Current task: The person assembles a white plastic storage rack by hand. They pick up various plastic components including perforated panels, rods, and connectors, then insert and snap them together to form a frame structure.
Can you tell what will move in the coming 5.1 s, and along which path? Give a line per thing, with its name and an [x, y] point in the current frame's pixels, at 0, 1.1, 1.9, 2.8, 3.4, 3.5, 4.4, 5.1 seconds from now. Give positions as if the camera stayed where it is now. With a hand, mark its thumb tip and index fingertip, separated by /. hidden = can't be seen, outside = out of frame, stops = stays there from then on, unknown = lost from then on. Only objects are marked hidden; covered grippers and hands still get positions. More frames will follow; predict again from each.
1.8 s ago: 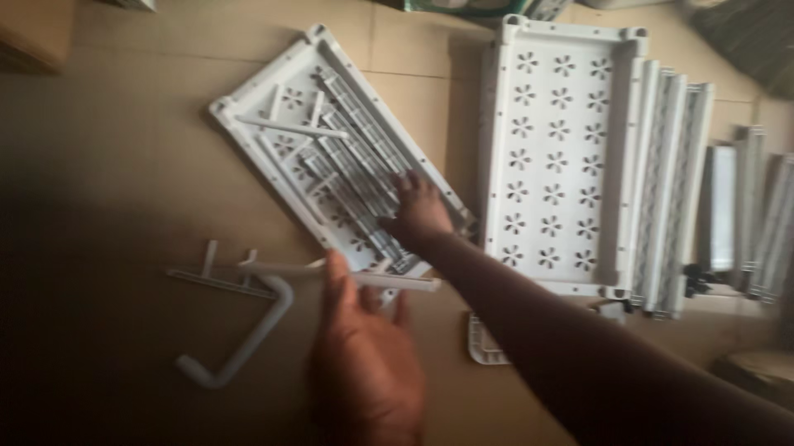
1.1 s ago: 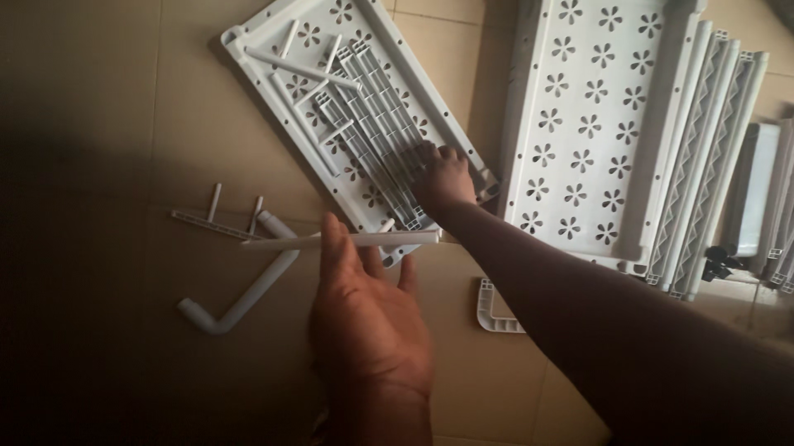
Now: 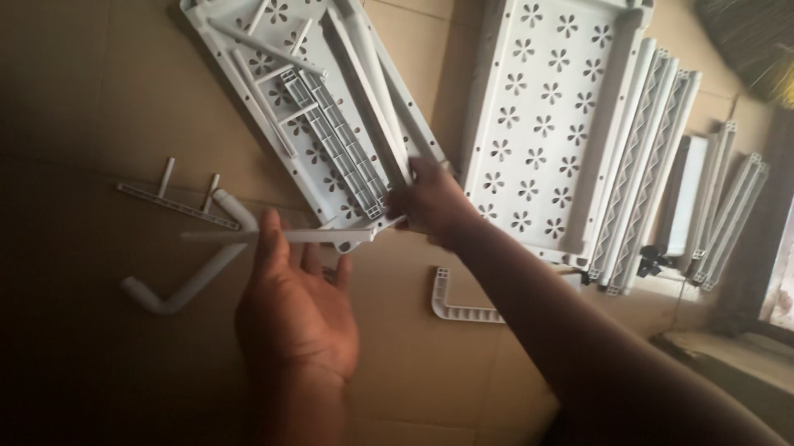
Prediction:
white bar with two pegs: [279, 235] [450, 302] [533, 193] [560, 172] [566, 189] [556, 188] [528, 193] [514, 198]
pair of short white ribbed posts: [378, 105] [474, 180] [632, 161] [684, 200] [700, 210] [701, 208] [725, 223] [725, 223]
left hand: [257, 215]/[269, 207] [454, 242]/[453, 244] [545, 183]/[539, 158] [555, 144]/[545, 148] [560, 161]/[557, 162] [550, 167]/[540, 167] [517, 170]/[515, 173] [498, 177]/[501, 180]
right hand: [391, 196]/[392, 185] [496, 258]/[490, 254] [588, 246]/[595, 262] [641, 247]/[654, 258] [660, 251]/[667, 257] [661, 254]/[669, 256] [642, 213]/[647, 203] [632, 196]/[664, 179]

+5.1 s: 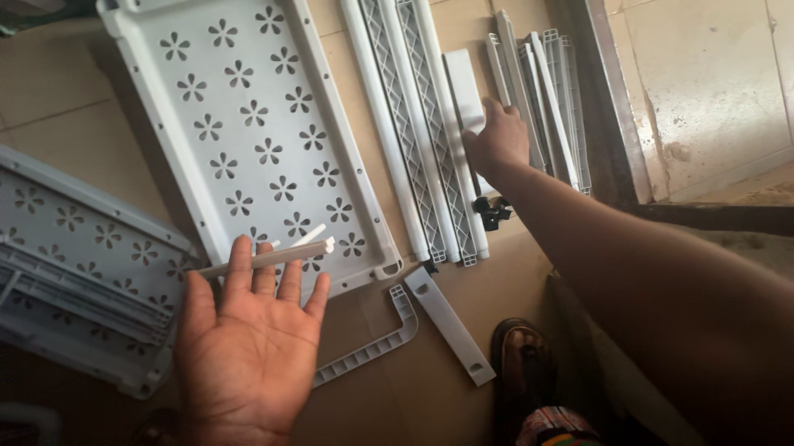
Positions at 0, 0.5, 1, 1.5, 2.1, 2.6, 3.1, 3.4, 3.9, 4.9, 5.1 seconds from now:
white bar with two pegs: [263, 259] [230, 272] [193, 340] [70, 427] outside outside outside outside outside outside outside
white bar with two pegs: outside outside outside outside outside outside [131, 248] [9, 293] outside outside outside
left hand: [184, 274]/[253, 239] [133, 290]/[211, 239] [158, 334]/[184, 304] [71, 427]/[70, 400] outside/[2, 420] outside/[10, 436] outside outside outside/[16, 440] outside/[48, 424] outside/[2, 435]
right hand: [466, 133]/[487, 98] [373, 131]/[381, 99] [280, 185]/[276, 176] [163, 254]/[162, 245] [107, 272]/[77, 255] [121, 248]/[69, 243] [175, 240]/[171, 243] [89, 295]/[72, 264] outside/[20, 379] outside/[15, 422] outside

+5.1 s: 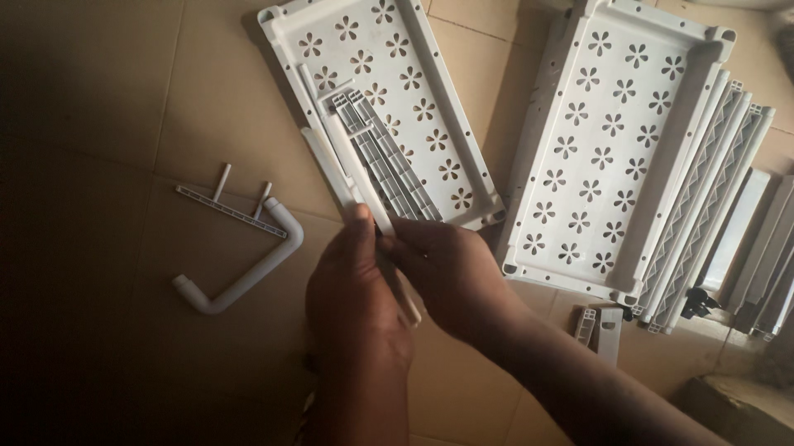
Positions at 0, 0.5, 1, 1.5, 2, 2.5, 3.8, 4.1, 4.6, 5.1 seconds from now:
white bar with two pegs: [360, 229] [348, 249] [344, 239] [341, 240] [347, 231] [379, 244] [369, 255] stops
white bar with two pegs: [366, 192] [345, 237] [339, 230] [328, 226] [334, 224] [386, 260] [371, 253] [363, 253] [363, 244] [372, 250]
white bar with two pegs: [318, 109] [318, 109] [318, 109] [373, 133] [395, 135] [415, 243] [374, 257] [356, 255] [359, 243] [377, 249]
pair of short white ribbed posts: [386, 159] [386, 159] [386, 159] [386, 159] [386, 159] [386, 159] [428, 148] [422, 139] [429, 136] [433, 136]
left hand: [351, 215]/[374, 212] [344, 216]/[361, 220] [339, 213]/[353, 214] [329, 210]/[358, 209] [341, 212]/[357, 210] [389, 223]/[395, 224] [373, 215]/[386, 212] [371, 212]/[392, 215] [367, 215]/[381, 213] [367, 217]/[379, 220]
right hand: [388, 248]/[394, 253] [412, 202]/[396, 184] [339, 152]/[335, 126] [384, 142]/[379, 135] [407, 139]/[411, 123] [435, 220]/[433, 196] [410, 188]/[411, 154] [424, 161]/[419, 137] [414, 157]/[437, 143] [422, 159]/[437, 139]

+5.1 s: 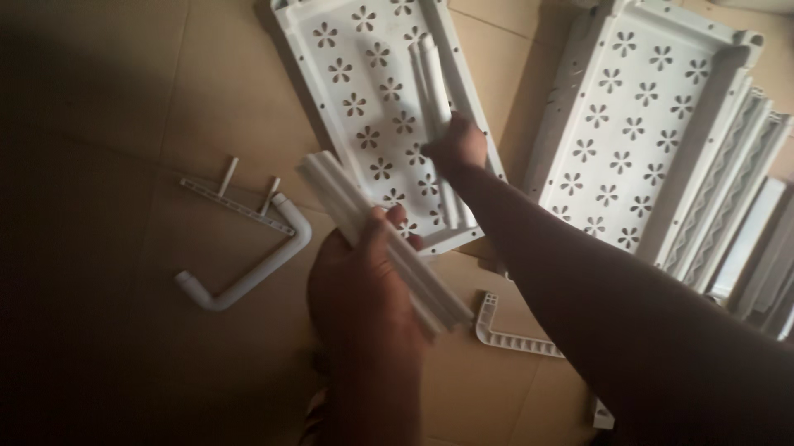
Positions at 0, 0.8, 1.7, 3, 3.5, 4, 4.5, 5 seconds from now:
white bar with two pegs: [370, 251] [457, 280] [592, 339] [657, 267] [672, 273] [652, 276] [641, 322] [541, 289]
white bar with two pegs: [383, 242] [472, 276] [608, 336] [663, 253] [680, 258] [659, 263] [661, 314] [553, 247]
white bar with two pegs: [398, 238] [486, 274] [620, 336] [674, 247] [687, 251] [667, 256] [672, 316] [569, 245]
pair of short white ribbed posts: [439, 128] [528, 196] [730, 337] [756, 281] [766, 268] outside stops
left hand: [373, 206]/[385, 211] [535, 257]/[450, 228] [637, 340]/[625, 318] [671, 243]/[662, 240] [692, 243]/[679, 239] [675, 257]/[652, 246] [683, 301]/[665, 287] [571, 262]/[556, 237]
right hand: [426, 151]/[443, 131] [498, 210]/[472, 175] [669, 280]/[643, 293] [710, 278]/[724, 280] [735, 269]/[742, 265] [739, 258]/[782, 243] [745, 300]/[718, 283] [601, 233]/[585, 221]

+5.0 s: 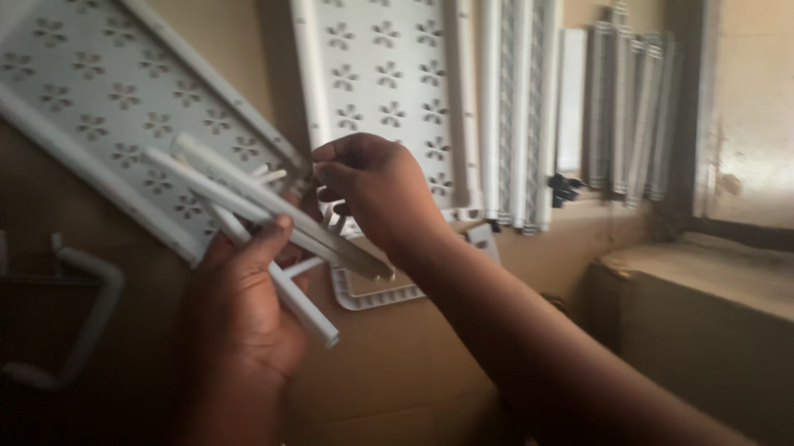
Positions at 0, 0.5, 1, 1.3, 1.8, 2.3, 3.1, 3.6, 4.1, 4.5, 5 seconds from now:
white bar with two pegs: [267, 263] [200, 281] [183, 289] [192, 288] [196, 282] [196, 287] [236, 277] [253, 266] [261, 250] [265, 245] [268, 264]
white bar with two pegs: [261, 216] [182, 241] [168, 250] [171, 247] [176, 237] [181, 241] [228, 231] [245, 219] [250, 204] [255, 197] [262, 213]
white bar with two pegs: [283, 204] [200, 231] [186, 237] [192, 232] [198, 226] [203, 230] [248, 223] [265, 213] [267, 193] [275, 189] [280, 204]
white flower-perforated tray: [130, 105] [130, 105] [122, 102] [120, 87] [141, 69] [202, 43] [375, 46] [387, 34] [402, 49] [406, 53] [400, 54]
stack of white flower-perforated trays: [388, 81] [388, 81] [388, 81] [388, 81] [388, 81] [388, 81] [388, 81] [388, 81] [388, 81] [388, 81] [402, 65]
left hand: [279, 223]/[275, 201] [203, 243]/[201, 224] [185, 247]/[188, 229] [196, 243]/[198, 227] [200, 242]/[201, 225] [209, 244]/[203, 224] [257, 239]/[243, 220] [271, 231]/[255, 211] [268, 203]/[254, 183] [275, 201]/[260, 177] [270, 206]/[260, 191]
right hand: [324, 174]/[322, 165] [314, 153]/[305, 115] [319, 155]/[320, 151] [320, 161]/[322, 155] [316, 171]/[320, 168] [378, 178]/[387, 181] [459, 171]/[468, 174] [460, 172]/[470, 174] [474, 171]/[481, 172] [459, 145]/[489, 122] [451, 118]/[455, 109]

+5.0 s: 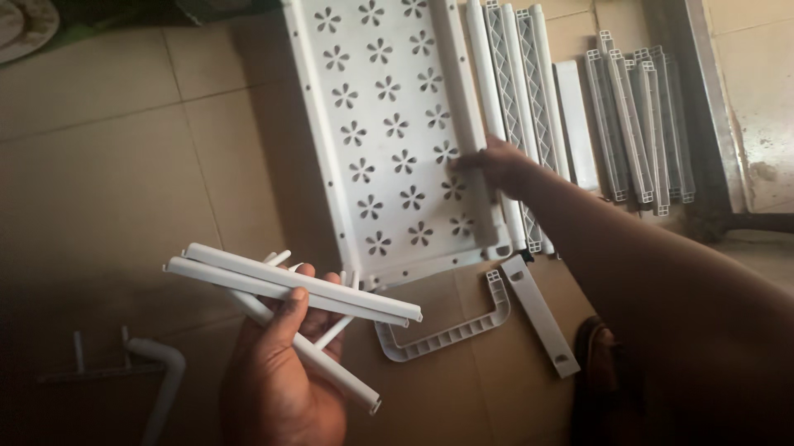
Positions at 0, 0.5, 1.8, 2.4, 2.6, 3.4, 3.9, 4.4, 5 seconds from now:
white bar with two pegs: [298, 343] [277, 350] [276, 345] [347, 330] [352, 323] [341, 332] [336, 331] [336, 334] [324, 323]
white bar with two pegs: [287, 294] [263, 300] [259, 303] [338, 283] [347, 282] [341, 290] [329, 288] stops
white bar with two pegs: [303, 281] [281, 287] [275, 289] [354, 274] [361, 273] [355, 282] [348, 282] [347, 281] [340, 279]
white flower-perforated tray: [395, 124] [288, 144] [239, 216] stops
stack of white flower-perforated trays: [398, 131] [296, 150] [243, 217] stops
flat white base bar with black caster: [540, 316] [540, 316] [540, 316] [540, 316] [528, 321] [491, 306] [454, 225] [544, 134] [613, 109]
left hand: [293, 288]/[283, 271] [278, 298]/[262, 275] [271, 301]/[273, 280] [358, 295]/[346, 270] [366, 290]/[354, 267] [361, 303]/[345, 273] [345, 295]/[334, 272] [347, 293]/[329, 265] [341, 296]/[324, 265]
right hand: [453, 163]/[456, 152] [353, 201]/[367, 176] [480, 252]/[492, 241] [501, 263]/[510, 246] [500, 277]/[510, 258] [434, 260]/[455, 243] [407, 198]/[386, 177] [499, 124]/[489, 126] [570, 133]/[589, 107]

